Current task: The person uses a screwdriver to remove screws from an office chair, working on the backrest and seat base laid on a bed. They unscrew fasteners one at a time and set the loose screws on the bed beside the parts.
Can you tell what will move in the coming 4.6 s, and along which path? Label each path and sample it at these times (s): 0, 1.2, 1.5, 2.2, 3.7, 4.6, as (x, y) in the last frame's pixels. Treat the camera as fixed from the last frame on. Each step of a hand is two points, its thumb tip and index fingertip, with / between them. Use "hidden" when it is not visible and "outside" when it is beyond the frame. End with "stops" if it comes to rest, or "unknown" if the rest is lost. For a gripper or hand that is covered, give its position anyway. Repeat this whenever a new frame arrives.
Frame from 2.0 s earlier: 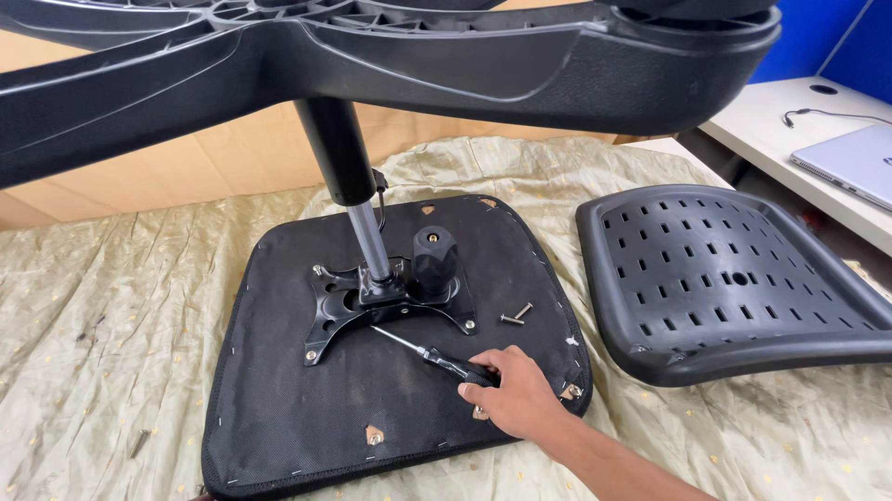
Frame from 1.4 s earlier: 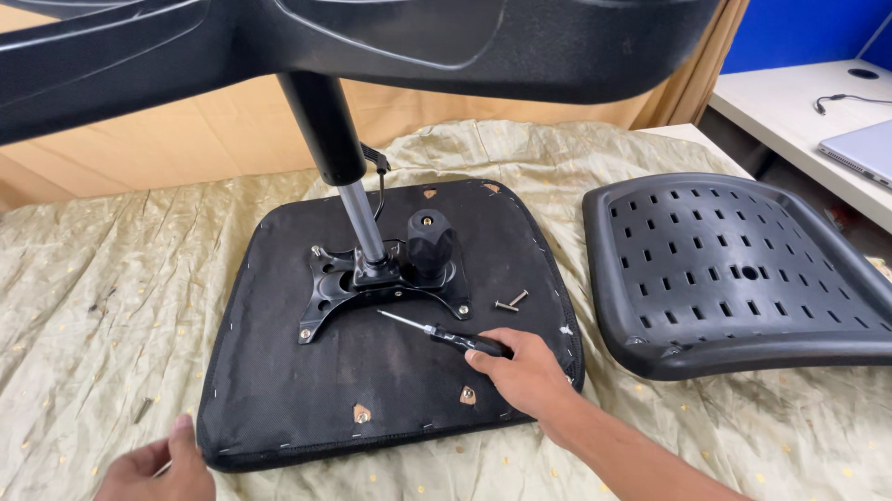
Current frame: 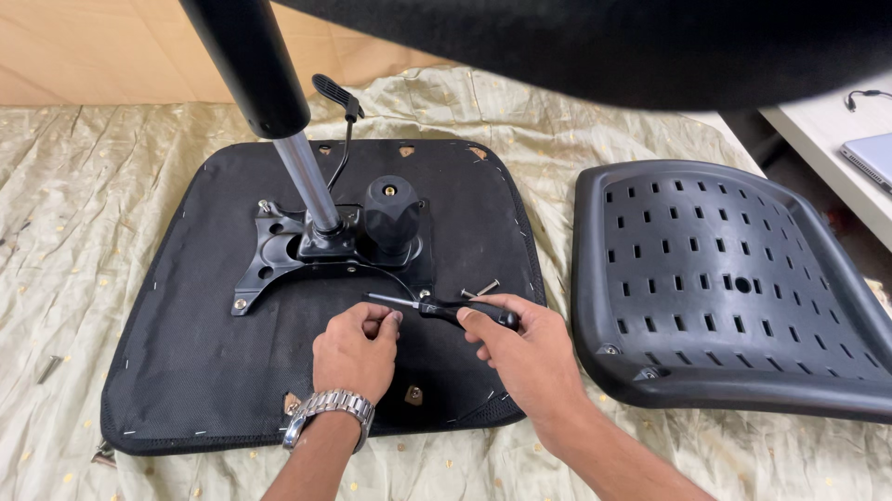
black-handled screwdriver: (443, 309) (466, 306) (585, 308) (732, 347) (726, 286) (748, 324)
small silver screw: hidden hidden hidden (584, 364) hidden (592, 337)
left hand: (395, 316)/(393, 322) (406, 325)/(400, 318) (488, 322)/(485, 320) (586, 371)/(585, 356) (611, 341)/(603, 333) (597, 341)/(584, 337)
right hand: (463, 315)/(459, 317) (484, 299)/(483, 308) (611, 277)/(602, 313) (746, 331)/(775, 319) (738, 265)/(761, 236) (784, 303)/(822, 281)

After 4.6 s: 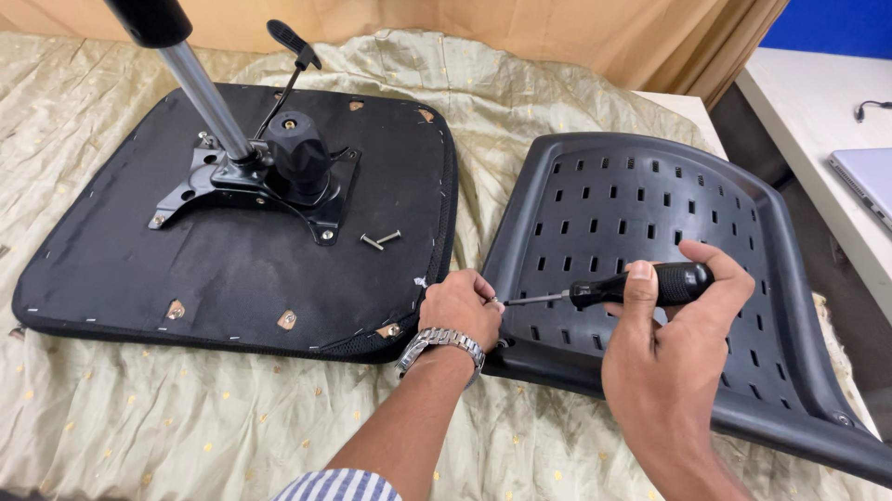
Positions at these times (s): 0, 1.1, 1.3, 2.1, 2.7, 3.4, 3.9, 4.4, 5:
black-handled screwdriver: (608, 289) (611, 314) (608, 310) (623, 321) (612, 334) (613, 336) (615, 338) (607, 342) (614, 343)
black slotted chair backrest: (658, 264) (675, 270) (677, 272) (681, 271) stops
small silver screw: (496, 303) (496, 313) (506, 316) (495, 315) (495, 325) (499, 331) stops
left hand: (500, 307)/(489, 302) (500, 320)/(495, 311) (510, 324)/(507, 313) (494, 319)/(494, 305) (495, 332)/(493, 320) (506, 334)/(498, 327) (511, 332)/(494, 332) stops
right hand: (639, 268)/(688, 250) (612, 314)/(666, 302) (615, 306)/(671, 299) (636, 318)/(694, 313) (625, 332)/(681, 326) (625, 334)/(682, 328) (628, 331)/(692, 326) (619, 339)/(677, 337) (639, 340)/(687, 336)

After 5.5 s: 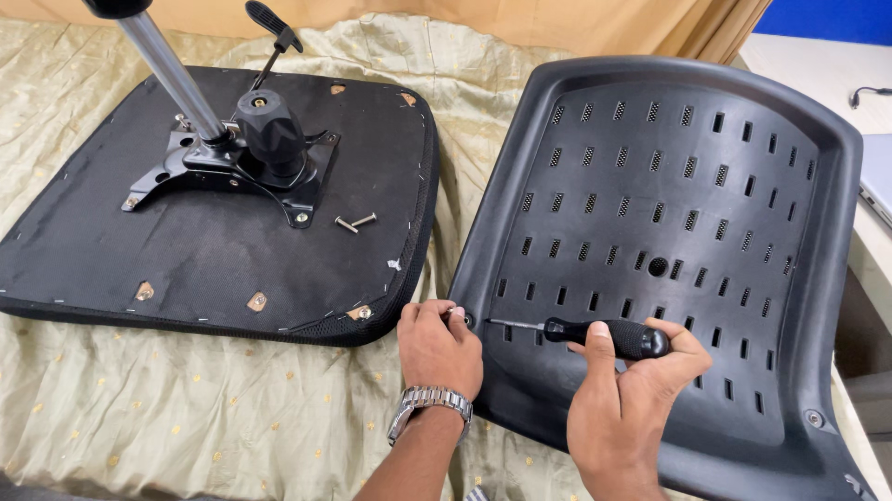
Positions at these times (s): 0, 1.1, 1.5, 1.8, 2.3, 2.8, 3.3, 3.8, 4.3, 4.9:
left hand: (459, 312)/(452, 310) (459, 315)/(458, 312) (460, 317)/(460, 310) (462, 318)/(462, 311) (468, 316)/(466, 314) (478, 323)/(468, 323) (467, 319)/(467, 312) (459, 314)/(458, 307) (465, 318)/(463, 313) (479, 327)/(463, 311)

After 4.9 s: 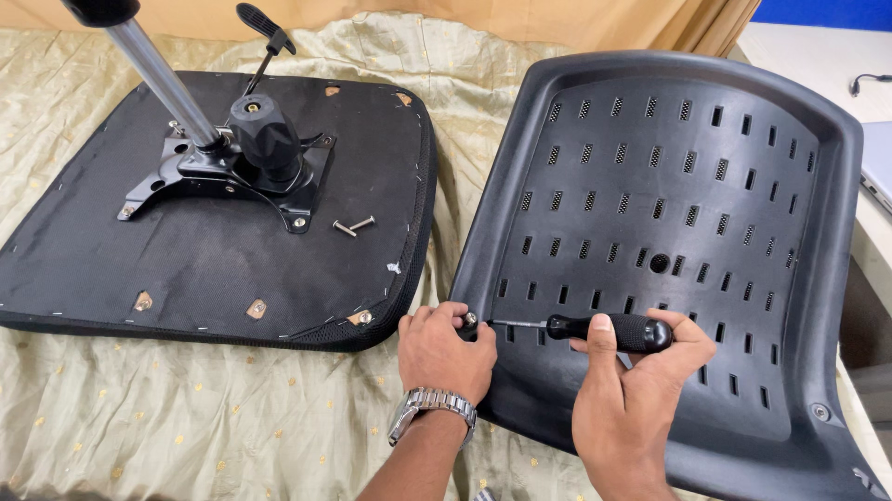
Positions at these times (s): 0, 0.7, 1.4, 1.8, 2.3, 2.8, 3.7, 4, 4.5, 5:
black-handled screwdriver: (580, 328) (564, 295) (541, 288) (542, 284) (539, 286) (535, 286) (502, 281) (496, 278) (492, 280) (492, 287)
right hand: (599, 322)/(646, 317) (577, 289)/(630, 252) (546, 286)/(586, 240) (545, 281)/(590, 237) (541, 281)/(583, 241) (537, 279)/(578, 238) (495, 276)/(513, 216) (506, 254)/(515, 202) (485, 260)/(519, 241) (492, 262)/(503, 206)

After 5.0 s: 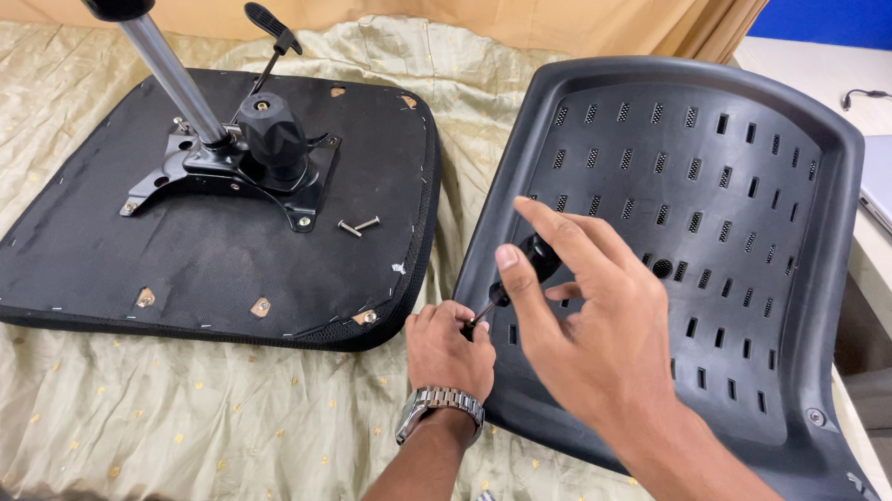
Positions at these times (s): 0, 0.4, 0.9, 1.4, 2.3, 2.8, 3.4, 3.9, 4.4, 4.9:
black-handled screwdriver: (513, 281) (511, 289) (509, 288) (502, 282) (508, 291) (522, 290) (517, 293) (503, 277) (481, 291) (502, 295)
right hand: (513, 256)/(525, 201) (510, 272)/(506, 230) (518, 269)/(510, 214) (483, 269)/(497, 219) (509, 271)/(517, 236) (536, 280)/(543, 226) (504, 280)/(537, 245) (496, 268)/(519, 215) (487, 301)/(475, 251) (492, 292)/(520, 252)

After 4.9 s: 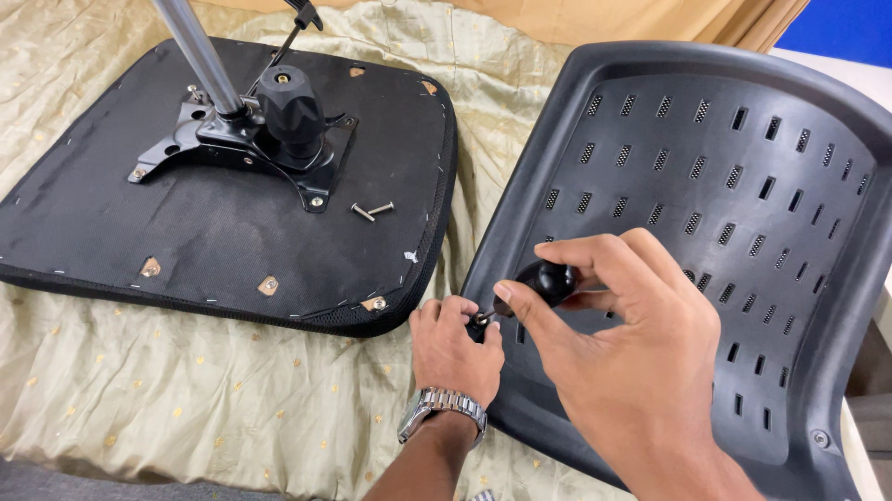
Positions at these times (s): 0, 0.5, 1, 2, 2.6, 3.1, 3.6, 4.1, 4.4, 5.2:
black-handled screwdriver: (524, 294) (525, 291) (514, 277) (520, 289) (521, 295) (515, 298) (515, 299) (519, 298) stops
right hand: (514, 290)/(547, 251) (522, 278)/(535, 240) (518, 279)/(526, 227) (518, 280)/(532, 265) (551, 279)/(513, 249) (521, 283)/(507, 270) (517, 300)/(516, 268) (546, 289)/(518, 266) (537, 284)/(515, 261) (524, 282)/(506, 264)

